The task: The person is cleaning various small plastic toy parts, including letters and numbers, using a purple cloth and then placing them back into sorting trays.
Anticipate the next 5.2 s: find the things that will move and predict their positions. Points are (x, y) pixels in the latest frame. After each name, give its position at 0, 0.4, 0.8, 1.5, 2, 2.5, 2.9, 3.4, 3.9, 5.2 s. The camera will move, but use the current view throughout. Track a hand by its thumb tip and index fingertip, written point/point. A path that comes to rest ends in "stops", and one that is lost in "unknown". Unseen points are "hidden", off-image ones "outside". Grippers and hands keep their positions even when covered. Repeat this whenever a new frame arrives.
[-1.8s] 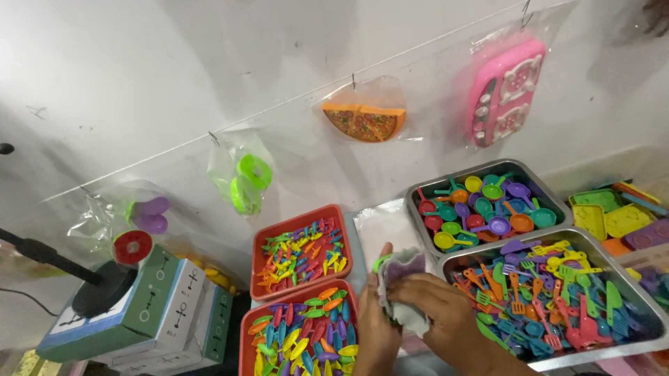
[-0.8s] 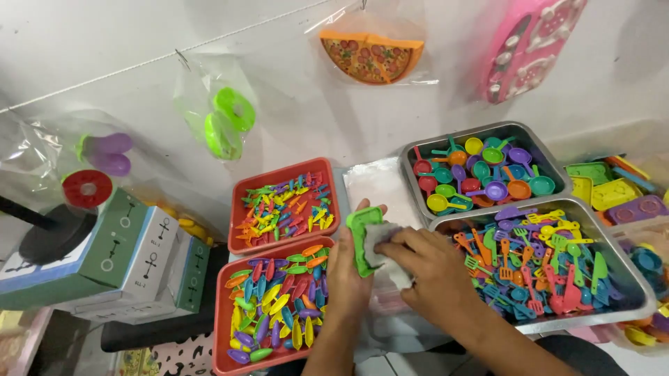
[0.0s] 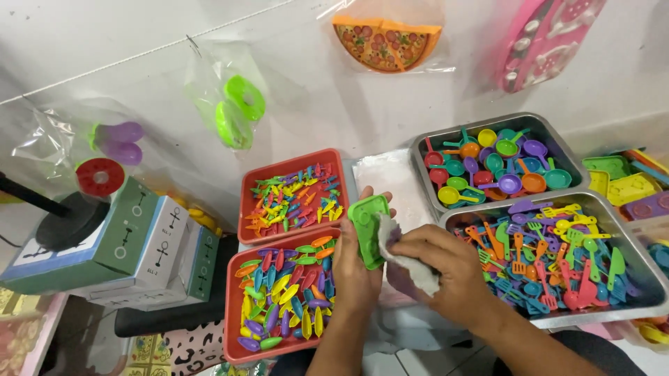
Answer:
purple cloth: (406, 263) (399, 273) (388, 263) (396, 259) (395, 266) (464, 206) (441, 220) (419, 239) (426, 265) (424, 239)
green toy stove: (369, 230) (375, 227) (371, 220) (373, 228) (372, 220) (387, 221) (403, 216) (405, 226) stops
left hand: (345, 222)/(372, 191) (358, 228)/(376, 192) (355, 225)/(377, 192) (357, 221)/(379, 194) (354, 221)/(374, 192) (401, 229)/(379, 193) (423, 229)/(404, 199) (428, 255)/(421, 237) (418, 240)/(415, 239) (404, 238)/(397, 214)
right hand: (392, 277)/(386, 253) (393, 274)/(382, 257) (386, 287)/(375, 255) (402, 277)/(383, 252) (392, 289)/(379, 263) (470, 192)/(464, 181) (454, 213)/(450, 200) (430, 236)/(430, 222) (447, 219)/(439, 224) (445, 210)/(444, 210)

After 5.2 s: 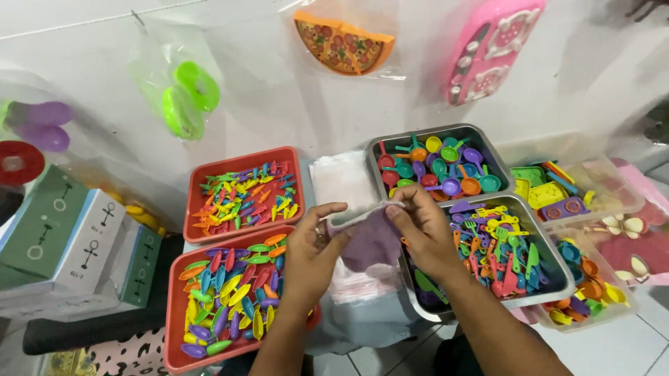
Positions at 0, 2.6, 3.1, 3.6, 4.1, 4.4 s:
purple cloth: (369, 236) (273, 224) (288, 220) (314, 211) (325, 211) (330, 214)
yellow toy pot: hidden hidden hidden (561, 220) (339, 201) (351, 204)
left hand: (351, 235)/(346, 211) (265, 221)/(261, 198) (277, 216)/(276, 200) (289, 212)/(304, 202) (318, 219)/(335, 208) (323, 222)/(340, 210)
right hand: (390, 209)/(389, 209) (549, 285)/(557, 282) (557, 288)/(570, 262) (551, 244)/(561, 216) (341, 222)/(344, 191) (352, 226)/(355, 190)

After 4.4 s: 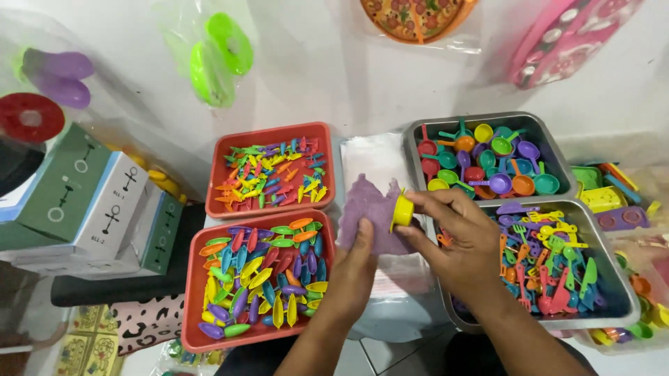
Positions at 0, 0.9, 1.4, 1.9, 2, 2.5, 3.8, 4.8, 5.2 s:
purple cloth: (372, 217) (364, 213) (372, 219) (385, 219) (390, 225) (358, 230) (383, 232) (390, 234) (397, 241)
yellow toy pot: (401, 210) (423, 221) (400, 226) (422, 211) (422, 215) (386, 254) (409, 232) (422, 252) (418, 215)
left hand: (365, 227)/(383, 212) (348, 223)/(353, 216) (351, 227)/(369, 214) (360, 258)/(402, 217) (358, 251)/(382, 233) (374, 244)/(369, 223) (379, 237)/(385, 226) (390, 239)/(395, 228) (392, 245)/(396, 226)
right hand: (400, 235)/(408, 194) (411, 245)/(423, 201) (402, 244)/(408, 219) (413, 236)/(437, 170) (412, 239)/(424, 182) (384, 262)/(381, 224) (402, 243)/(400, 217) (416, 231)/(399, 222) (425, 229)/(418, 203)

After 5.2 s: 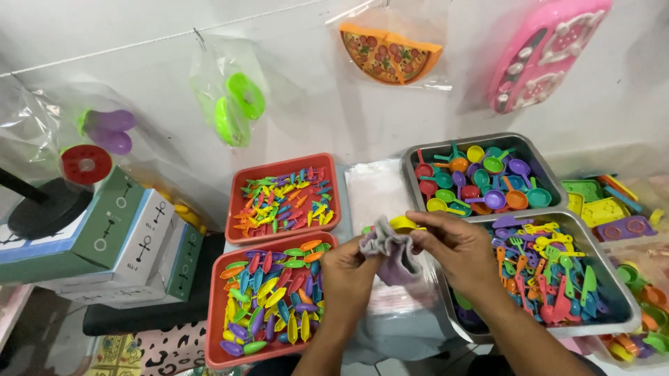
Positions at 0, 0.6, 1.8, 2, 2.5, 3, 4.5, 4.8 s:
purple cloth: (390, 251) (391, 259) (314, 227) (312, 228) (317, 227) (356, 221) (366, 229) (381, 244)
green toy stove: (368, 231) (368, 231) (365, 249) (368, 246) (379, 216) stops
yellow toy pot: (405, 225) hidden (374, 199) stops
teal toy pan: hidden hidden hidden hidden hidden hidden (473, 183) (401, 232)
left hand: (386, 255)/(388, 237) (384, 260)/(387, 233) (312, 230)/(292, 197) (311, 227)/(292, 195) (310, 223)/(304, 218) (342, 220)/(344, 197) (364, 231)/(361, 220) (387, 245)/(386, 231)
right hand: (414, 239)/(407, 216) (399, 251)/(396, 242) (400, 255)/(395, 227) (403, 256)/(395, 226) (426, 202)/(430, 188) (450, 191)/(448, 184) (472, 178)/(464, 169) (399, 234)/(400, 221)

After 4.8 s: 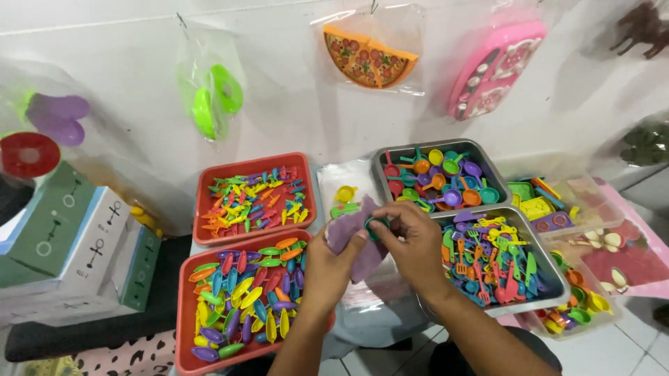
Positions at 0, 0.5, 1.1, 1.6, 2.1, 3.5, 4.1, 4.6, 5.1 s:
purple cloth: (355, 237) (353, 231) (365, 232) (368, 245) (367, 234) (367, 243) (370, 239) (372, 242) (379, 253)
teal toy pan: (375, 226) (382, 214) (394, 214) (403, 214) (406, 216) (388, 226) hidden hidden hidden
left hand: (362, 237)/(360, 225) (366, 234)/(357, 219) (360, 239)/(361, 225) (357, 249)/(361, 223) (352, 238)/(356, 218) (353, 245)/(358, 222) (356, 242)/(364, 226) (360, 239)/(365, 236) (375, 250)/(375, 259)
right hand: (373, 227)/(374, 216) (379, 237)/(378, 235) (387, 241)/(385, 234) (390, 242)/(383, 235) (388, 243)/(379, 233) (392, 248)/(381, 238) (389, 252)/(378, 246) (382, 263)/(379, 257) (386, 241)/(375, 223)

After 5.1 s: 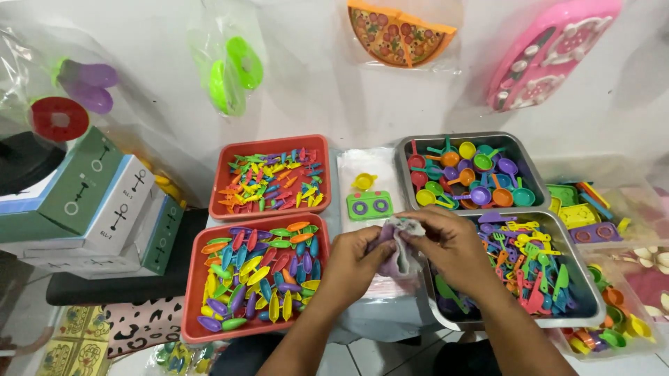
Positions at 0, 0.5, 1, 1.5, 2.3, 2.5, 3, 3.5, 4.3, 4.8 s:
purple cloth: (398, 249) (359, 209) (326, 207) (341, 202) (349, 205) (391, 221) (381, 231) (390, 239) (403, 252) (409, 257)
teal toy pan: hidden (427, 204) (372, 220) stops
bunch of orange toy utensils: hidden hidden hidden hidden (476, 220) (445, 229) (409, 233) (432, 247) (424, 253) (435, 253)
left hand: (394, 245)/(393, 255) (344, 209)/(355, 213) (327, 205)/(326, 210) (315, 196)/(326, 190) (334, 204)/(346, 204) (377, 217)/(387, 223) (400, 242)/(388, 248) (390, 235)/(393, 244) (396, 254)/(403, 223) (408, 256)/(412, 242)
right hand: (407, 236)/(397, 216) (434, 202)/(431, 188) (419, 210)/(424, 193) (465, 238)/(471, 229) (470, 213)/(466, 205) (440, 220)/(438, 209) (423, 233)/(412, 208) (418, 236)/(414, 212) (419, 231)/(414, 218) (425, 238)/(416, 222)

